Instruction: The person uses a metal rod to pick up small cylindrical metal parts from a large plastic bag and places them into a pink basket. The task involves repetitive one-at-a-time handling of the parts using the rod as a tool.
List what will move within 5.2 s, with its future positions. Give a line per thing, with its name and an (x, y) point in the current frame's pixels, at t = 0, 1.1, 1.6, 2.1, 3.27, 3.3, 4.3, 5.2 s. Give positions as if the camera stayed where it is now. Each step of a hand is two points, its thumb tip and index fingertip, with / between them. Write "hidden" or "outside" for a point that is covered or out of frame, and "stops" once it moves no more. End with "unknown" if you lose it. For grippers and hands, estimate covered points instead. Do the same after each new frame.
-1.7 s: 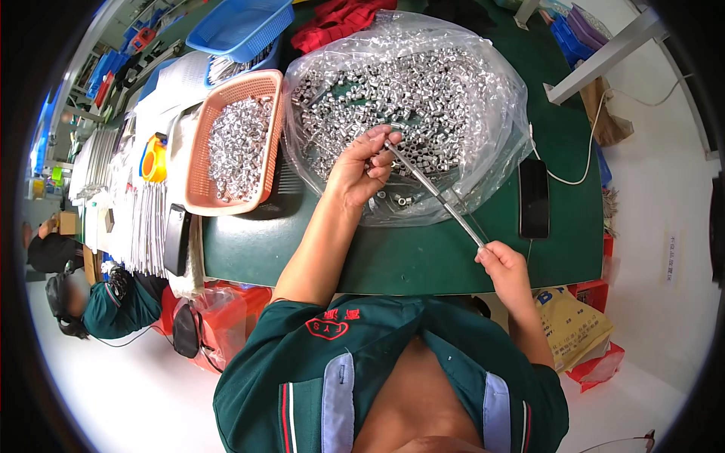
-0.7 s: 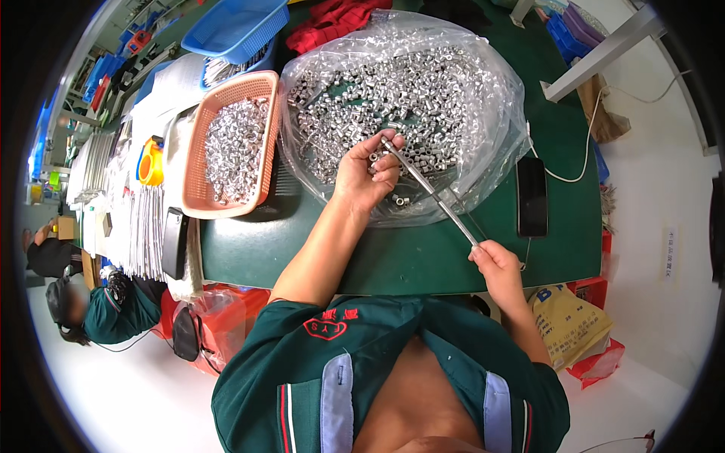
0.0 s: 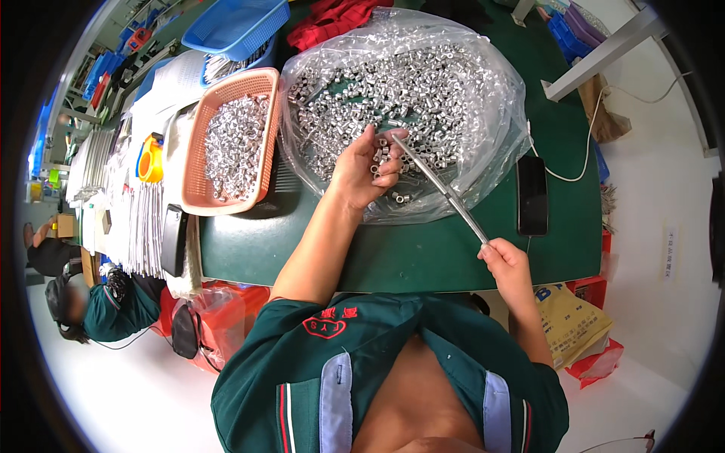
long metal rod: (443, 189) (449, 182) (442, 193) (438, 194) (451, 178) (451, 179) (426, 201) (428, 189)
handful of small metal cylinders: (379, 161) (379, 164) (372, 164) (381, 159) (372, 145) (372, 145) (369, 154) (381, 156)
left hand: (372, 126)/(404, 136) (391, 144)/(400, 133) (382, 137)/(393, 126) (382, 130)/(402, 132) (362, 120)/(388, 118) (363, 120)/(385, 116) (378, 141)/(368, 115) (366, 123)/(393, 118)
right hand: (485, 249)/(482, 257) (487, 244)/(485, 249) (488, 249)/(489, 255) (479, 249)/(478, 254) (488, 246)/(486, 251) (489, 247)/(487, 252) (470, 259)/(469, 263) (466, 254)/(460, 265)

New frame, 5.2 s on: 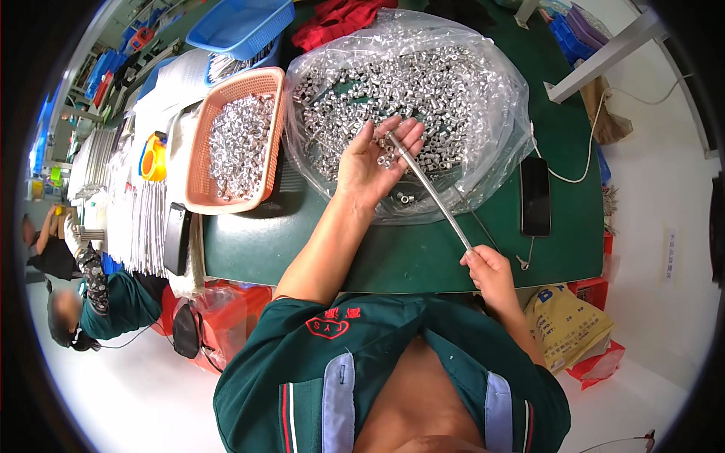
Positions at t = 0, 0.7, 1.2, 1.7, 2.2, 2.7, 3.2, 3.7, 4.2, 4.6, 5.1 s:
long metal rod: (432, 190) (448, 191) (460, 195) (440, 198) (440, 196) (444, 197) (449, 183) (445, 192) (442, 197) (436, 197) (433, 193)
handful of small metal cylinders: (386, 156) (377, 159) (377, 174) (379, 167) (381, 165) (390, 167) (385, 160) (375, 157) (384, 164) (380, 165) (377, 163)
left hand: (371, 124)/(398, 119) (379, 128)/(399, 140) (395, 144)/(412, 166) (385, 131)/(413, 158) (374, 123)/(417, 153) (393, 132)/(425, 145) (374, 122)/(411, 135) (366, 121)/(396, 133) (386, 126)/(413, 133) (382, 126)/(410, 138) (373, 124)/(409, 137)
right hand: (469, 255)/(464, 265) (493, 250)/(491, 257) (517, 239)/(523, 238) (485, 255)/(483, 261) (486, 251)/(485, 257) (484, 255)/(479, 263) (484, 247)/(478, 257) (487, 255)/(484, 262) (485, 253)/(483, 258) (476, 254)/(476, 258) (474, 252)/(475, 257)

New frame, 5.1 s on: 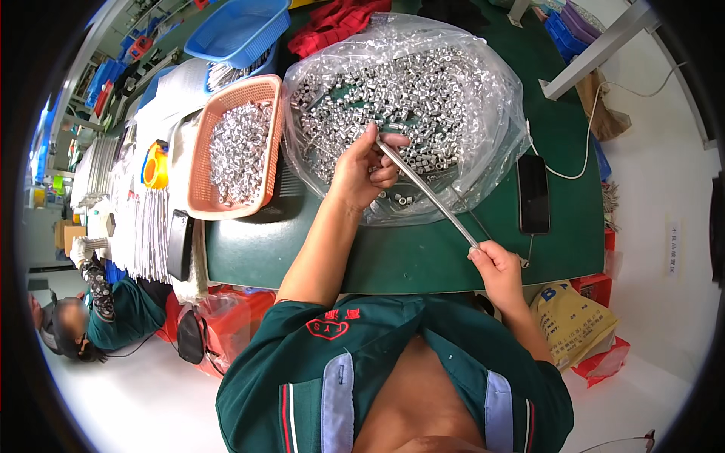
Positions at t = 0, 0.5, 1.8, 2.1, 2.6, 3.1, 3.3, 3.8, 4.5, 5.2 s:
long metal rod: (431, 194) (426, 198) (439, 189) (427, 194) (422, 190) (430, 186) (430, 187) (415, 186) (423, 198) (414, 195)
handful of small metal cylinders: (374, 165) (372, 167) (376, 138) hidden hidden hidden hidden hidden (359, 148) hidden
left hand: (369, 127)/(404, 139) (366, 130)/(401, 144) (370, 133)/(381, 122) (373, 134)/(378, 123) (368, 131)/(368, 115) (369, 126)/(371, 112) (375, 132)/(381, 119) (360, 133)/(369, 121) (337, 126)/(367, 117) (343, 128)/(371, 120)
right hand: (473, 251)/(474, 256) (470, 259)/(467, 271) (473, 254)/(472, 267) (465, 255)/(464, 264) (455, 250)/(453, 263) (462, 245)/(460, 257) (459, 247)/(456, 258) (457, 252)/(445, 259) (471, 259)/(470, 274) (460, 259)/(457, 270)

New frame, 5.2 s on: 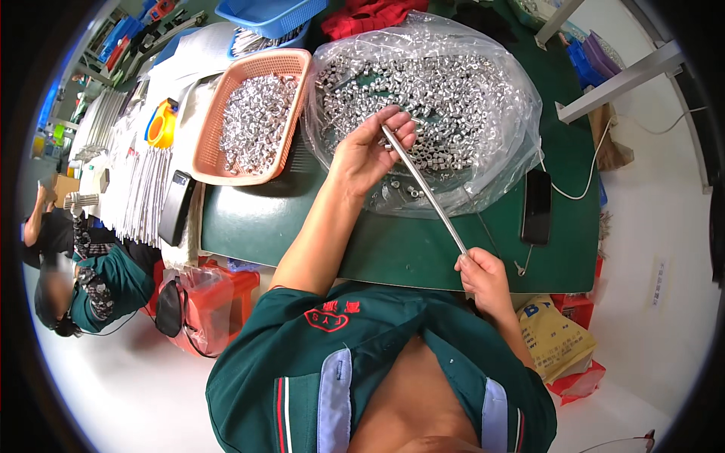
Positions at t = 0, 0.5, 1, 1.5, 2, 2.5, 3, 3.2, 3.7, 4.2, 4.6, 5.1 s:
long metal rod: (427, 190) (314, 111) (332, 187) (424, 198) (426, 202) (431, 206) (416, 189) (419, 190) (429, 180) (423, 201) (425, 197) (441, 193)
left hand: (370, 112)/(396, 111) (359, 160)/(373, 168) (251, 106)/(275, 113) (322, 100)/(371, 107) (358, 101)/(401, 119) (372, 113)/(410, 133) (362, 118)/(398, 124) (363, 122)/(384, 131) (350, 115)/(388, 120) (376, 135)/(386, 114) (386, 126)/(411, 116) (392, 190)/(394, 175)
right hand: (463, 258)/(459, 269) (369, 155)/(361, 179) (402, 247)/(406, 268) (468, 263)/(464, 268) (477, 255)/(479, 258) (483, 255)/(488, 258) (458, 251)/(455, 264) (458, 252)/(455, 266) (465, 246)/(462, 258) (466, 257)/(466, 264) (464, 261)/(460, 271) (473, 260)/(468, 270)

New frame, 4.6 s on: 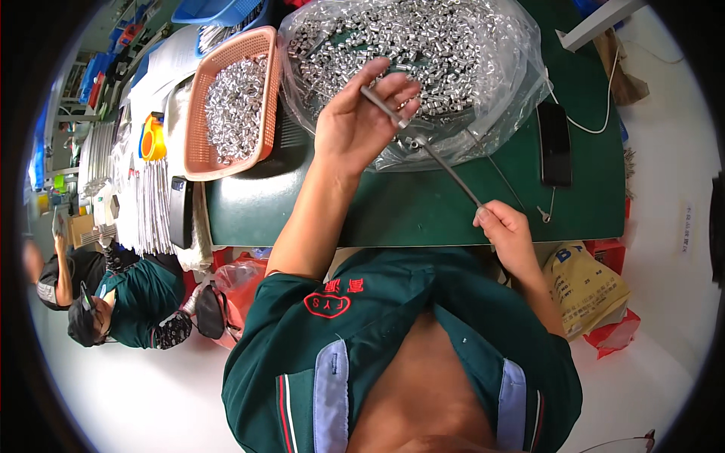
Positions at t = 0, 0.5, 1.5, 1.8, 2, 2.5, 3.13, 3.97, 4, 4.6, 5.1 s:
long metal rod: (427, 147) (445, 140) (440, 165) (456, 147) (457, 144) (454, 153) (447, 174) (447, 163) (447, 164) (450, 169) (446, 174)
left hand: (360, 79)/(386, 62) (391, 146)/(389, 129) (375, 114)/(380, 112) (419, 139)/(416, 130) (403, 145)/(405, 135) (390, 128)/(388, 116) (382, 140)/(383, 128) (386, 120)/(390, 116) (379, 116)/(385, 111) (381, 122)/(382, 120) (390, 125)/(384, 126)
right hand: (480, 212)/(477, 224) (490, 210)/(487, 221) (500, 219)/(502, 222) (501, 210)/(499, 217) (503, 211)/(500, 218) (502, 217)/(500, 223) (511, 219)/(515, 220) (503, 221)/(505, 225) (503, 222)/(505, 227) (512, 219)/(517, 221) (503, 217)/(509, 223)

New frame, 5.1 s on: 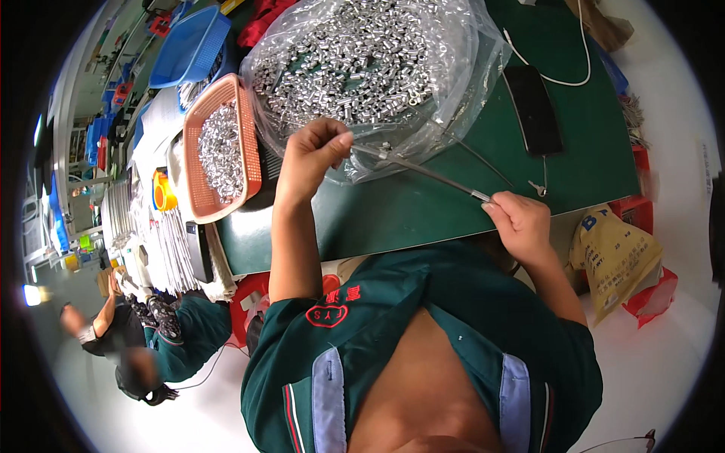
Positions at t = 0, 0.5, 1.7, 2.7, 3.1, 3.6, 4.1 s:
long metal rod: (421, 170) (423, 143) (409, 164) (413, 135) stops
left hand: (350, 138)/(347, 140) (388, 151)/(388, 139) (325, 121)/(335, 130) (321, 114)/(315, 97) (347, 115)/(347, 105) stops
right hand: (490, 201)/(499, 205) (487, 197)/(489, 202) (481, 200)/(488, 204) (478, 188)/(483, 195) (480, 183)/(483, 190) stops

